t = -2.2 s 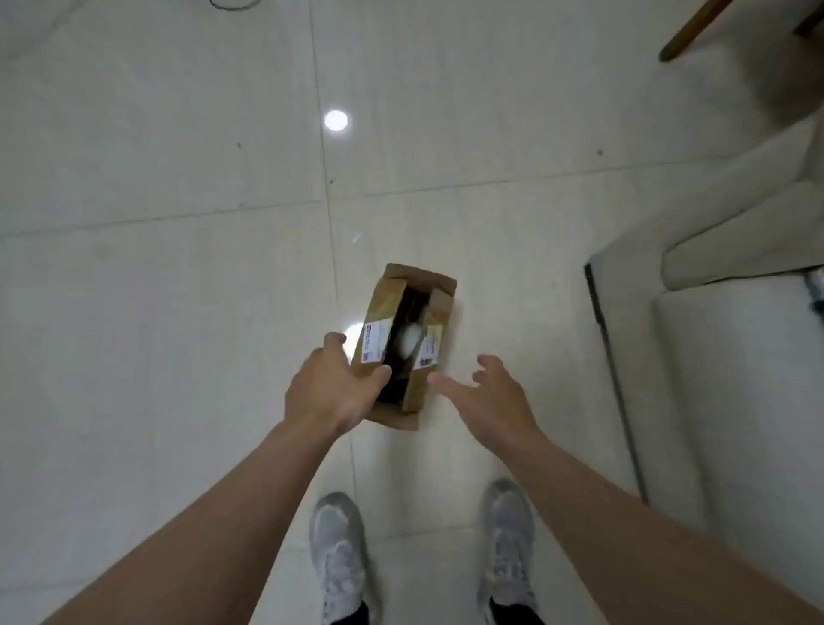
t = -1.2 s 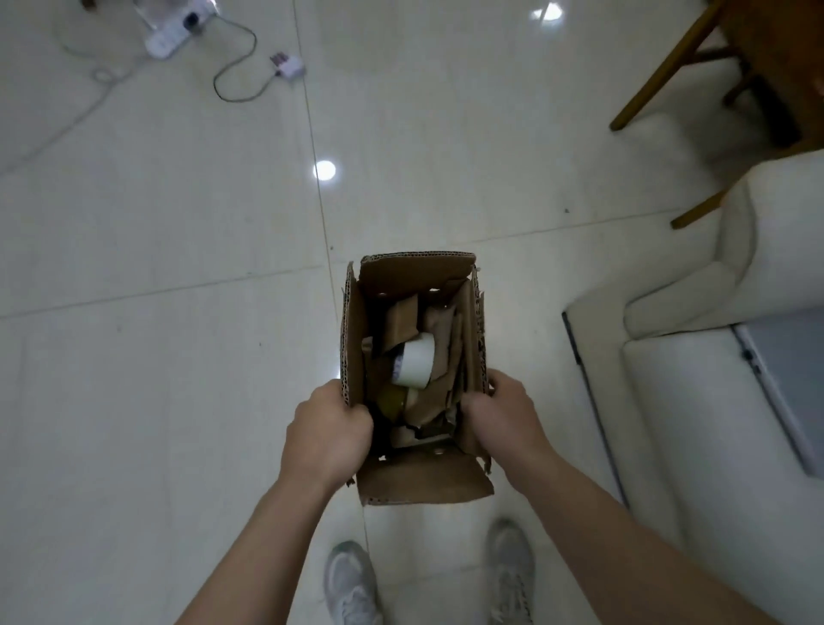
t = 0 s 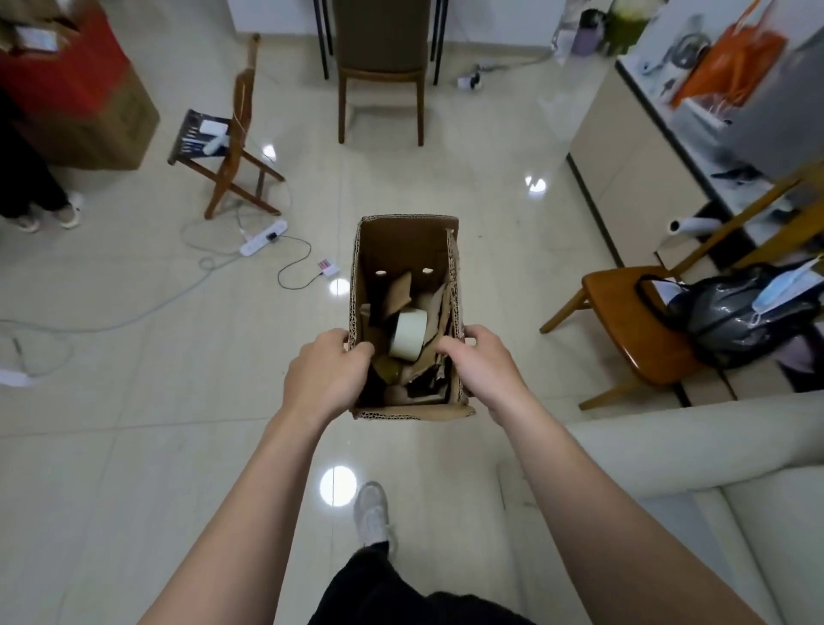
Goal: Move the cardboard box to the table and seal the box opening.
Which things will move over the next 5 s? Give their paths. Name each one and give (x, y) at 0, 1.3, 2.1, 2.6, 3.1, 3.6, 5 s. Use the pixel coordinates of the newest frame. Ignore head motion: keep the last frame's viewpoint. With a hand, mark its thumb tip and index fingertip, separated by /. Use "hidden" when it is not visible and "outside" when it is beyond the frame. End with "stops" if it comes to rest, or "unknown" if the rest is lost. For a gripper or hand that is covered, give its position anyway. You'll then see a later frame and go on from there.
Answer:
brown and green cardboard box: (408, 322) (452, 21) outside outside outside outside outside
left hand: (363, 345)/(356, 360) (432, 4)/(424, 35) outside outside outside outside outside
right hand: (436, 343)/(444, 331) (469, 25)/(475, 41) outside outside outside outside outside

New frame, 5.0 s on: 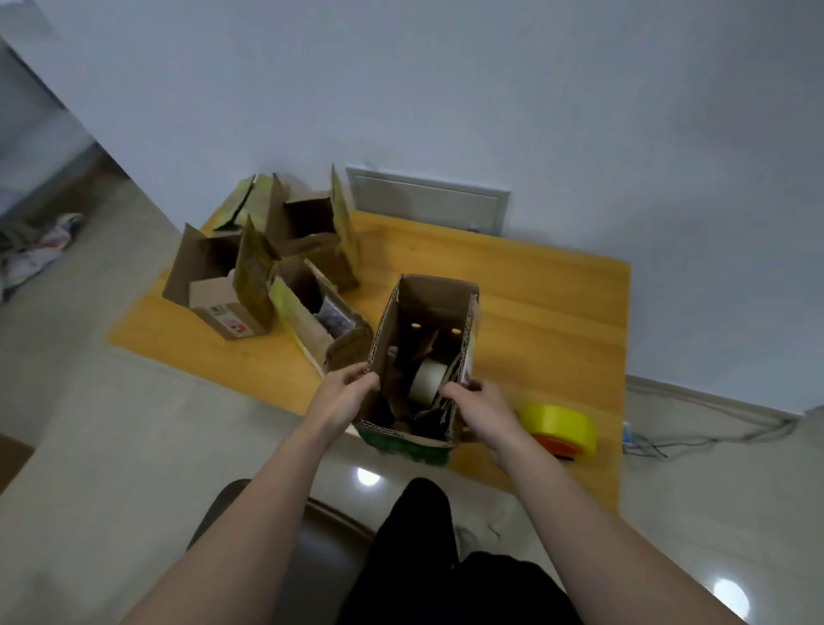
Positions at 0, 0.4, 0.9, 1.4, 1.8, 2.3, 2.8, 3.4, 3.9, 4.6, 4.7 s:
brown and green cardboard box: (422, 367) (428, 334) (431, 285) (416, 302) (368, 364) (323, 379) (325, 375) (318, 393) (324, 379) (346, 374) (346, 376)
left hand: (378, 383)/(393, 377) (385, 338)/(399, 337) (395, 274)/(404, 279) (387, 287)/(399, 293) (345, 333)/(358, 313) (298, 317)/(294, 336) (278, 322)/(277, 327) (302, 379)/(314, 305) (291, 345)/(281, 295) (336, 345)/(349, 312) (338, 374)/(354, 313)
right hand: (441, 385)/(454, 386) (442, 350)/(459, 348) (430, 281)/(481, 280) (423, 293)/(475, 280) (391, 342)/(436, 320) (338, 363)/(400, 339) (382, 324)/(385, 325) (367, 368)/(372, 347) (358, 345)/(380, 323) (365, 342)/(382, 310) (364, 341)/(383, 311)

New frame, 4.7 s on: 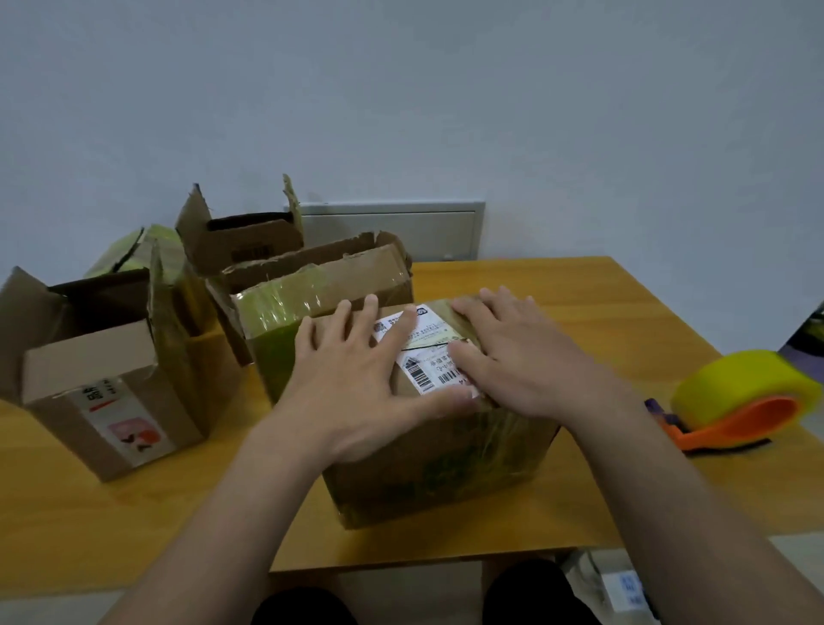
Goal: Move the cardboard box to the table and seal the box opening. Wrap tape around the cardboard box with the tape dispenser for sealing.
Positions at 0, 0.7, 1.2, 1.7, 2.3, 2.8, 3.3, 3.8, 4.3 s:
brown and green cardboard box: (435, 412) (450, 413) (449, 408) (454, 415) (469, 413) stops
orange and blue tape dispenser with yellow tape: (736, 403) (736, 403) (732, 417) (742, 410) (712, 285) (579, 251) (525, 241) (504, 160) (487, 150)
left hand: (460, 378)/(415, 299) (509, 419)/(470, 298) (614, 381)/(547, 298) (552, 348)/(548, 340) (561, 273)/(546, 282) (451, 189)/(469, 246) (485, 207)/(431, 71) (432, 3)/(420, 38) outside/(420, 65)
right hand: (448, 337)/(450, 295) (449, 348)/(466, 290) (744, 438)/(713, 366) (733, 418)/(709, 364) (751, 299)/(735, 258) (611, 251)/(591, 211) (560, 223)/(542, 198) (551, 125)/(622, 85) (443, 250)/(494, 209)

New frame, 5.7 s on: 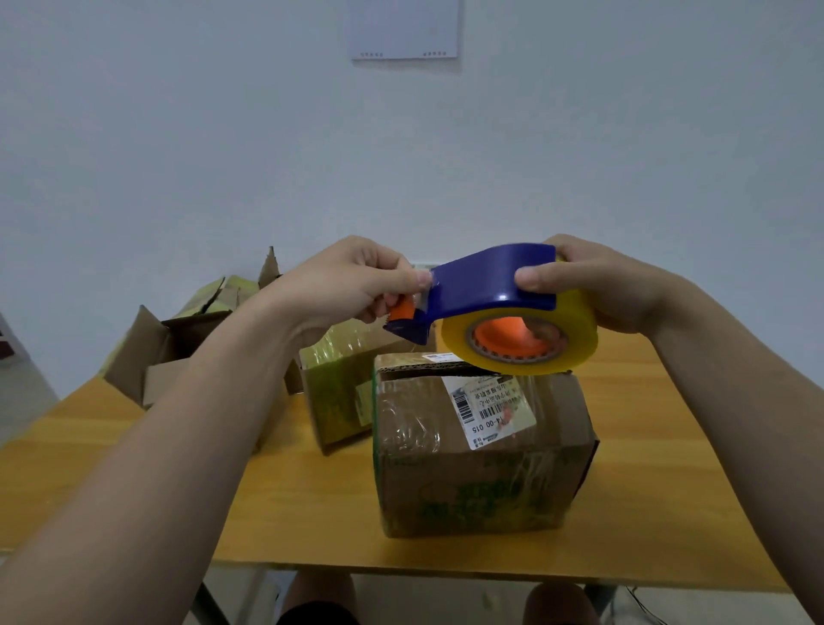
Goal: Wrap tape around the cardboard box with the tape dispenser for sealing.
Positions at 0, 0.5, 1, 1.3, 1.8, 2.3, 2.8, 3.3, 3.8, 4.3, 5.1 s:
orange and blue tape dispenser with yellow tape: (505, 309) (515, 327) (486, 329) (473, 332) (470, 334) (469, 335) (473, 332) (592, 322) (597, 339) (658, 350) (698, 367)
left hand: (429, 274)/(411, 305) (352, 303)/(365, 344) (351, 351)/(362, 359) (342, 373)/(356, 381) (355, 395)/(359, 420) (365, 415)/(364, 404) (428, 399)/(414, 346) (433, 404)/(424, 359) (540, 420)/(474, 334) (556, 412)/(499, 360) (587, 404)/(525, 350)
right hand: (521, 280)/(496, 291) (530, 296)/(510, 312) (484, 292)/(478, 315) (474, 293)/(469, 317) (472, 296)/(469, 320) (465, 300)/(457, 319) (470, 294)/(455, 312) (583, 275)/(582, 303) (585, 298)/(583, 322) (657, 310)/(640, 333) (694, 328)/(679, 350)

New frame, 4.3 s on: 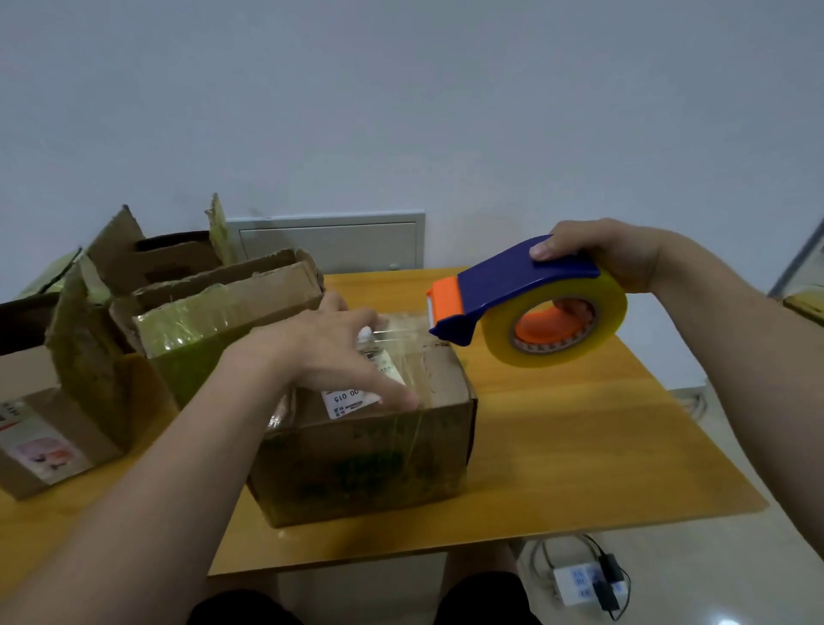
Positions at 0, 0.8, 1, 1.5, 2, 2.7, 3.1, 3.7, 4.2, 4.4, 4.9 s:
orange and blue tape dispenser with yellow tape: (541, 303) (587, 317) (580, 320) (570, 318) (551, 296) (500, 304) (479, 266) (381, 267) (377, 264) (378, 262) (467, 227)
left hand: (426, 386)/(387, 325) (463, 373)/(418, 311) (460, 373)/(416, 312) (465, 311)/(410, 308) (448, 308)/(424, 321) (491, 343)/(472, 346) (505, 357)/(469, 384) (309, 332)/(308, 308) (363, 348)/(364, 311) (372, 354)/(369, 316) (500, 387)/(465, 372)
right hand: (538, 257)/(523, 285) (583, 274)/(571, 299) (570, 283)/(564, 304) (552, 289)/(553, 306) (482, 291)/(517, 288) (465, 302)/(514, 303) (462, 262)/(492, 292) (351, 293)/(388, 298) (355, 286)/(391, 298) (357, 281)/(394, 297) (472, 205)/(472, 257)

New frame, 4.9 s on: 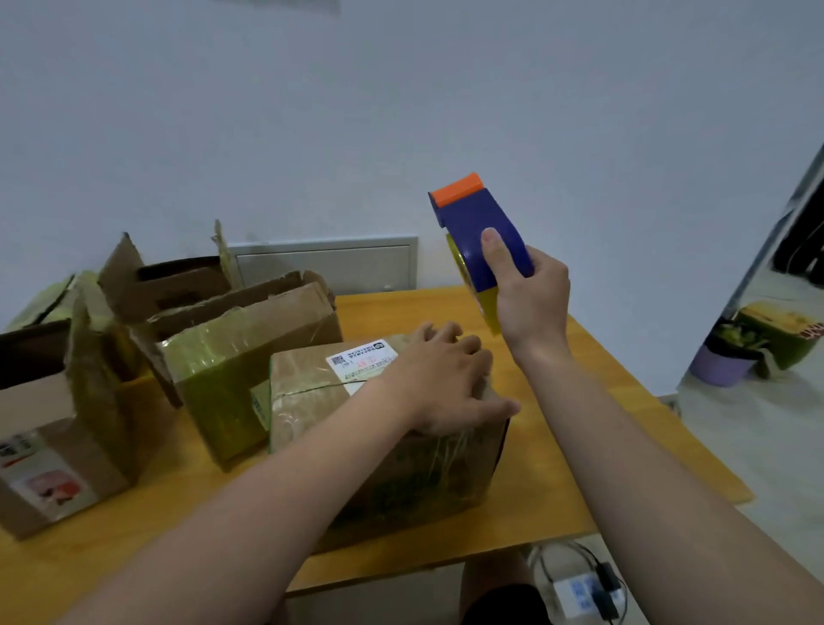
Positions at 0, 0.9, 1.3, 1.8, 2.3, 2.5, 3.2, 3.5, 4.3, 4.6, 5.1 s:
brown and green cardboard box: (386, 432) (392, 437) (422, 431) (397, 417) stops
orange and blue tape dispenser with yellow tape: (483, 251) (416, 277) (459, 304) (471, 301) (451, 305) (445, 309) (430, 294) (442, 299) (447, 319) (457, 329) (469, 359)
left hand: (518, 397)/(479, 385) (319, 372)/(324, 337) (379, 401)/(360, 358) (399, 257)/(367, 238) (364, 253)/(358, 218) (336, 243)/(337, 223) (335, 280)/(347, 273) (330, 277)/(358, 280) (349, 345)/(346, 315) (340, 351)/(353, 324) (348, 339)/(342, 314)
right hand: (489, 232)/(486, 278) (444, 260)/(422, 265) (492, 250)/(466, 284) (503, 237)/(471, 274) (478, 243)/(448, 281) (472, 246)/(442, 277) (453, 233)/(425, 250) (465, 239)/(433, 255) (460, 269)/(431, 284) (469, 270)/(436, 285) (492, 263)/(459, 301)

